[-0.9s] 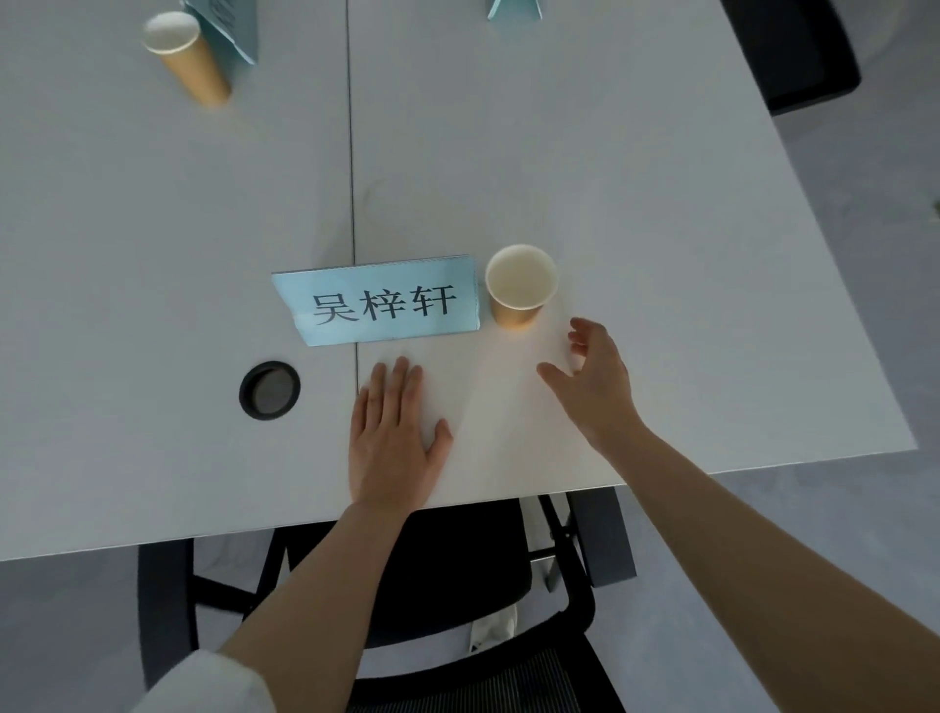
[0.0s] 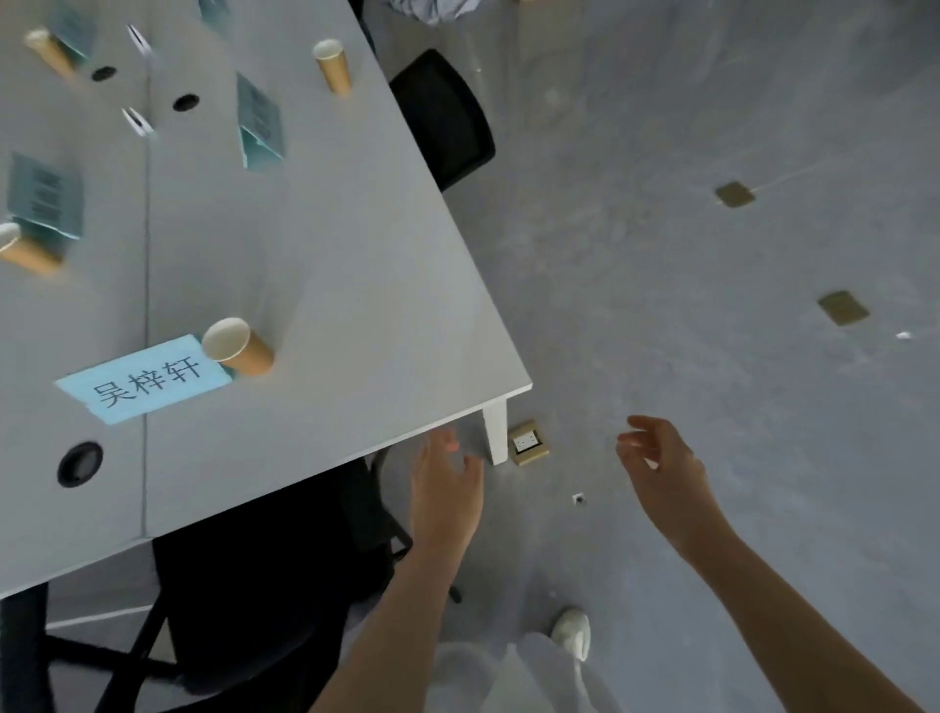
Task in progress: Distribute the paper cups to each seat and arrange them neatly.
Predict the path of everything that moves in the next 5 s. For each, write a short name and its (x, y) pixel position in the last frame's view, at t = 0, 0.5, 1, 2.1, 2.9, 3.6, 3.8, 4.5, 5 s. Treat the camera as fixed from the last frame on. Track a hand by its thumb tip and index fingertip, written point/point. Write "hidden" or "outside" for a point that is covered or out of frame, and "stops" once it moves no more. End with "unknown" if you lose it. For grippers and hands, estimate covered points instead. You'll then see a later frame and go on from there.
brown paper cup: (333, 68) (333, 68) (333, 68) (333, 68) (333, 68) (323, 67) (286, 54) (255, 84) (258, 90)
left hand: (468, 457)/(461, 441) (545, 348)/(542, 338) (539, 187)/(545, 181) (450, 52)/(440, 58) (375, 60)/(362, 75) (343, 99)/(324, 112) (321, 106)/(303, 123) (312, 107)/(303, 133) (319, 111)/(303, 135)
right hand: (624, 443)/(627, 422) (694, 307)/(690, 293) (646, 139)/(637, 133) outside (362, 16)/(345, 20) (339, 64)/(313, 64) (302, 54)/(281, 51) (277, 85)/(253, 76) (319, 49)/(311, 53)

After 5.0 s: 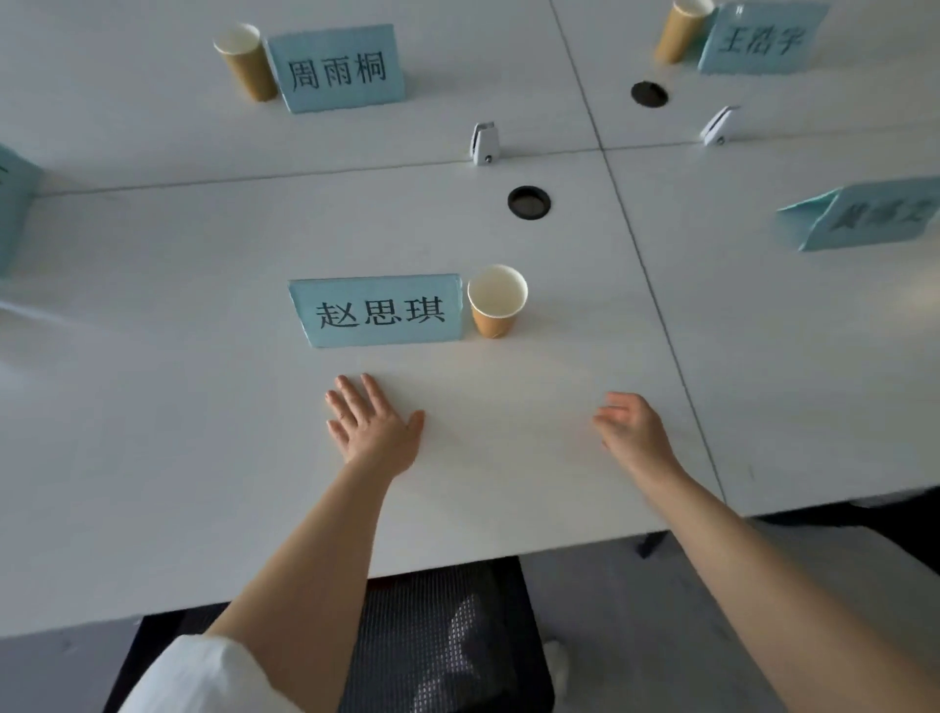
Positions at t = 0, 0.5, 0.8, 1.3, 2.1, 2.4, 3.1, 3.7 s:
left hand: (418, 408)/(361, 377) (694, 510)/(677, 487) outside outside outside outside outside/(924, 317) (939, 304)/(882, 281)
right hand: (594, 422)/(604, 405) (889, 578)/(877, 553) outside outside outside outside outside outside

